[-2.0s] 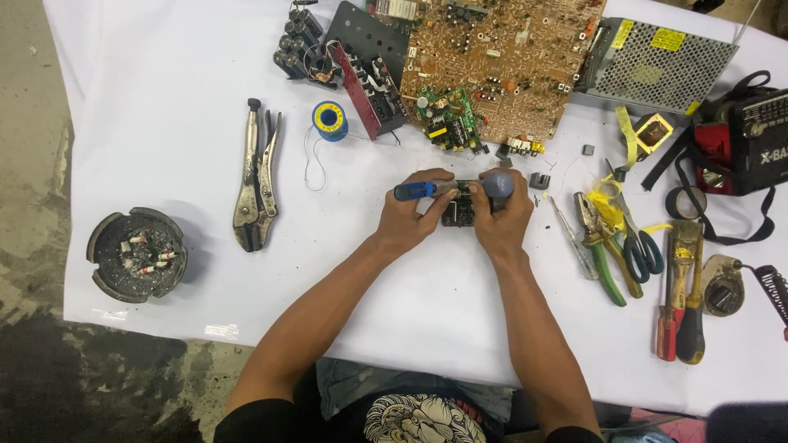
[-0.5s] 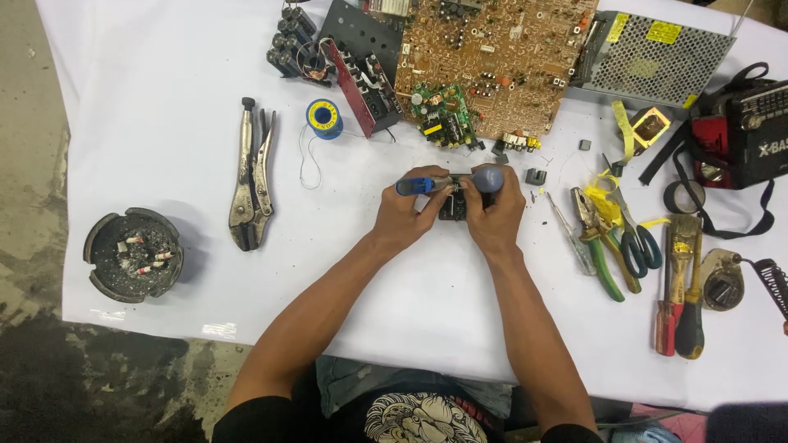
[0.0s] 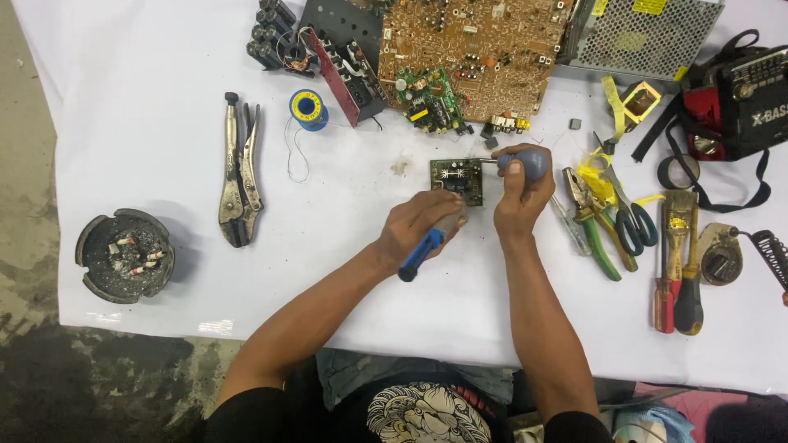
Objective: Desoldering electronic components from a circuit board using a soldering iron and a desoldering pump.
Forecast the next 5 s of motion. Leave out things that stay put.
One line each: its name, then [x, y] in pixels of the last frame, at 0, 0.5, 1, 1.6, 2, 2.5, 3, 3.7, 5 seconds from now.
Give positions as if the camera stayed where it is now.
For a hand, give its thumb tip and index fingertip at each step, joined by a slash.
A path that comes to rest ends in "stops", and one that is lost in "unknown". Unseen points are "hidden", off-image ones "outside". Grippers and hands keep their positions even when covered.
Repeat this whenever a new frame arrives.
blue and grey desoldering pump: [427, 246] [451, 231] [442, 223] [441, 221] [441, 219] [441, 217] [440, 219] [410, 213] [401, 173]
soldering iron with grey-blue handle: [522, 164] [526, 188] [509, 189] [504, 185] [509, 184] [510, 186] [499, 185] [509, 187] [487, 170]
left hand: [465, 219]/[462, 207] [476, 211]/[475, 196] [474, 205]/[473, 194] [473, 203]/[474, 193] [472, 205]/[472, 192] [468, 200]/[470, 190] [470, 201]/[469, 188] [447, 192]/[446, 179] [431, 176]/[430, 162]
right hand: [514, 160]/[506, 154] [512, 185]/[511, 179] [492, 188]/[501, 182] [487, 187]/[498, 175] [491, 187]/[497, 174] [494, 186]/[496, 178] [482, 186]/[492, 175] [492, 189]/[500, 174] [471, 173]/[475, 164]

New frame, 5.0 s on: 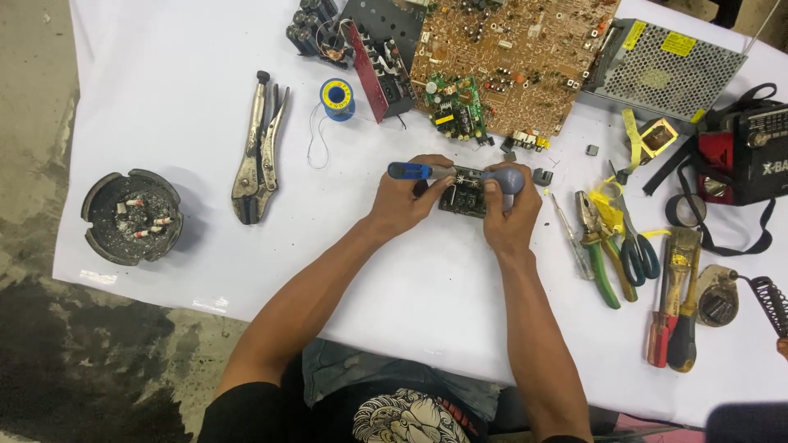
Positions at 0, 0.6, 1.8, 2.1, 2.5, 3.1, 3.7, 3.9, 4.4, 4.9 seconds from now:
blue and grey desoldering pump: [420, 172] [420, 185] [456, 207] [458, 206] [457, 204] [454, 203] [397, 166] [417, 167] [423, 165] [419, 161]
soldering iron with grey-blue handle: [505, 181] [516, 190] [518, 192] [525, 204] [517, 202] [523, 200] [505, 179] [496, 174] [493, 176] [501, 178]
left hand: [449, 179]/[450, 165] [461, 181]/[462, 167] [481, 202]/[485, 187] [479, 200]/[485, 186] [477, 200]/[485, 184] [477, 201]/[481, 186] [442, 171]/[439, 162] [448, 176]/[445, 167] stops
right hand: [490, 181]/[493, 174] [502, 191]/[504, 183] [504, 192]/[509, 182] [509, 201]/[511, 192] [502, 199]/[505, 195] [509, 198]/[512, 190] [491, 179]/[494, 169] [479, 172]/[484, 166] [476, 176]/[484, 167] [484, 179]/[490, 169]

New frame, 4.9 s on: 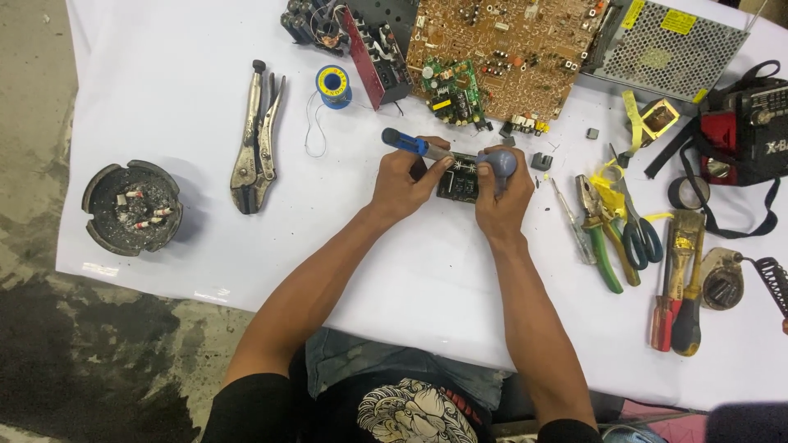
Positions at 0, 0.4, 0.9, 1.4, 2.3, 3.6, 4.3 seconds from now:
blue and grey desoldering pump: [416, 146] [416, 152] [449, 191] [452, 200] [452, 197] [406, 150] [413, 144]
soldering iron with grey-blue handle: [500, 162] [531, 173] [523, 179] [517, 177] [516, 177] [489, 177] [485, 150]
left hand: [446, 158]/[445, 151] [447, 160]/[446, 150] [478, 186]/[477, 174] [483, 191]/[484, 178] [477, 189]/[480, 174] [439, 157]/[436, 151] [440, 157]/[437, 146]
right hand: [482, 163]/[488, 153] [515, 173]/[514, 161] [509, 179]/[511, 169] [503, 178]/[508, 166] [500, 176]/[506, 168] [472, 179]/[482, 167] [469, 151]/[476, 147]

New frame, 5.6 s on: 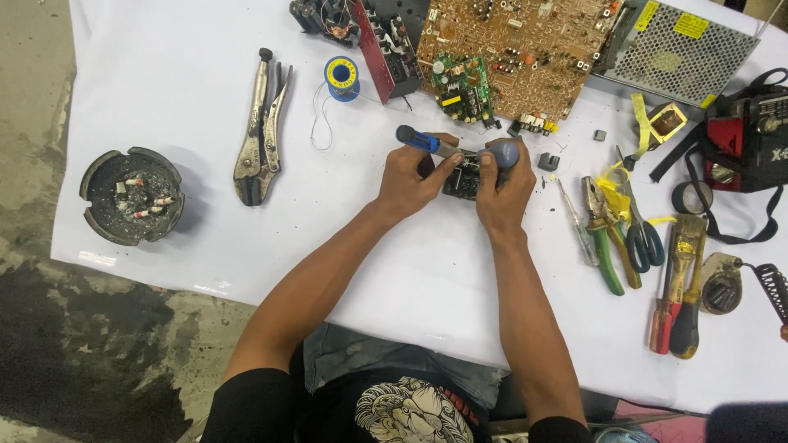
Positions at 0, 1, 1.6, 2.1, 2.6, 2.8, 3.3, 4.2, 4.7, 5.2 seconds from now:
blue and grey desoldering pump: [426, 144] [480, 208] [467, 196] [472, 198] [472, 204] [462, 196] [458, 197] [461, 199] [455, 189] [453, 186]
soldering iron with grey-blue handle: [502, 154] [531, 179] [537, 182] [538, 184] [522, 177] [534, 177] [530, 172] stops
small dark green circuit board: [464, 176] [480, 173] [480, 171] [480, 172] [477, 172] [478, 173] [481, 167] [480, 168] [478, 172] [478, 174]
left hand: [456, 154]/[454, 150] [499, 201]/[501, 185] [494, 192]/[494, 176] [495, 197]/[496, 182] [495, 197]/[495, 183] [490, 191]/[489, 174] [493, 181]/[489, 171] [498, 185]/[491, 171] [491, 184]/[481, 169] [493, 182]/[482, 170]
right hand: [487, 154]/[490, 150] [517, 181]/[518, 172] [525, 182]/[524, 176] [524, 183]/[524, 175] [503, 178]/[513, 167] [518, 179]/[521, 167] [515, 173]/[518, 165] [515, 168]/[519, 160] stops

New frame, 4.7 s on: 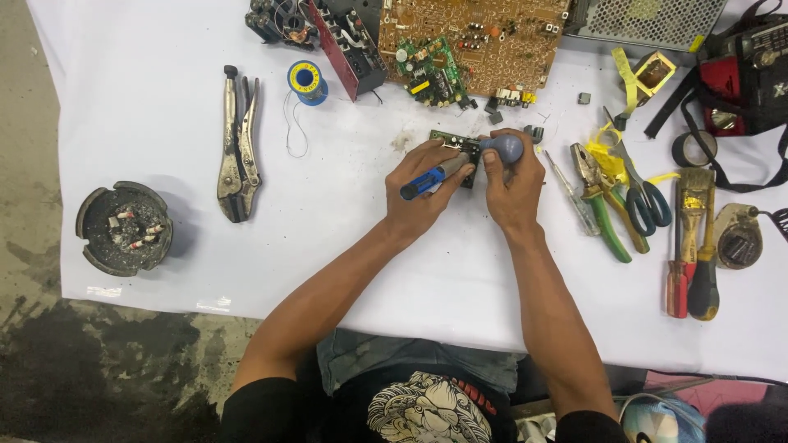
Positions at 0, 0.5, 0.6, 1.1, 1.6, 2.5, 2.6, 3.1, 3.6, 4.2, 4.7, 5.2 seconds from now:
blue and grey desoldering pump: [432, 178] [430, 176] [436, 179] [428, 157] [462, 103] [471, 100] [473, 101] [466, 96] [474, 109] stops
left hand: [468, 168]/[456, 154] [470, 166]/[456, 155] [474, 164]/[461, 154] [465, 155]/[458, 140] [472, 137]/[465, 114] [476, 139]/[468, 115] [475, 139]/[468, 116] [474, 137]/[466, 120] [472, 143]/[467, 125] [472, 144]/[469, 129] [473, 150]/[468, 141] [471, 150]/[460, 144]

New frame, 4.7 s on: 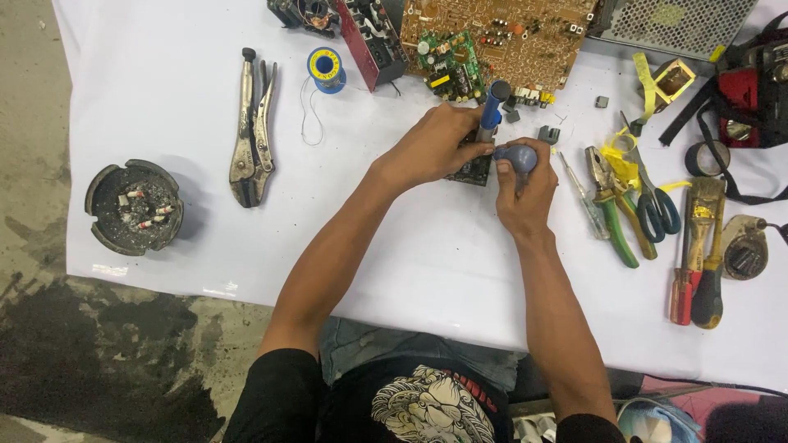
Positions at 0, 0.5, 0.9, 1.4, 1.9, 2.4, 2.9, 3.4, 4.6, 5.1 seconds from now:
blue and grey desoldering pump: [492, 111] [491, 110] [490, 113] [494, 115] [486, 112] [488, 113] [488, 119] [493, 127] [491, 119] [462, 103]
left hand: [491, 148]/[485, 139] [488, 149]/[476, 142] [486, 148]/[473, 143] [486, 150]/[474, 143] [483, 141]/[472, 135] [483, 148]/[470, 143] [481, 153]/[471, 143] [487, 165]/[483, 141] [487, 161]/[475, 148] [463, 151]/[456, 132]
right hand: [504, 159]/[516, 147] [500, 164]/[511, 150] [500, 163]/[513, 150] [496, 167]/[509, 152] [494, 167]/[508, 151] [493, 168]/[509, 150] [496, 166]/[512, 153] [499, 169]/[513, 155] [499, 172]/[513, 158] [509, 175]/[520, 158]

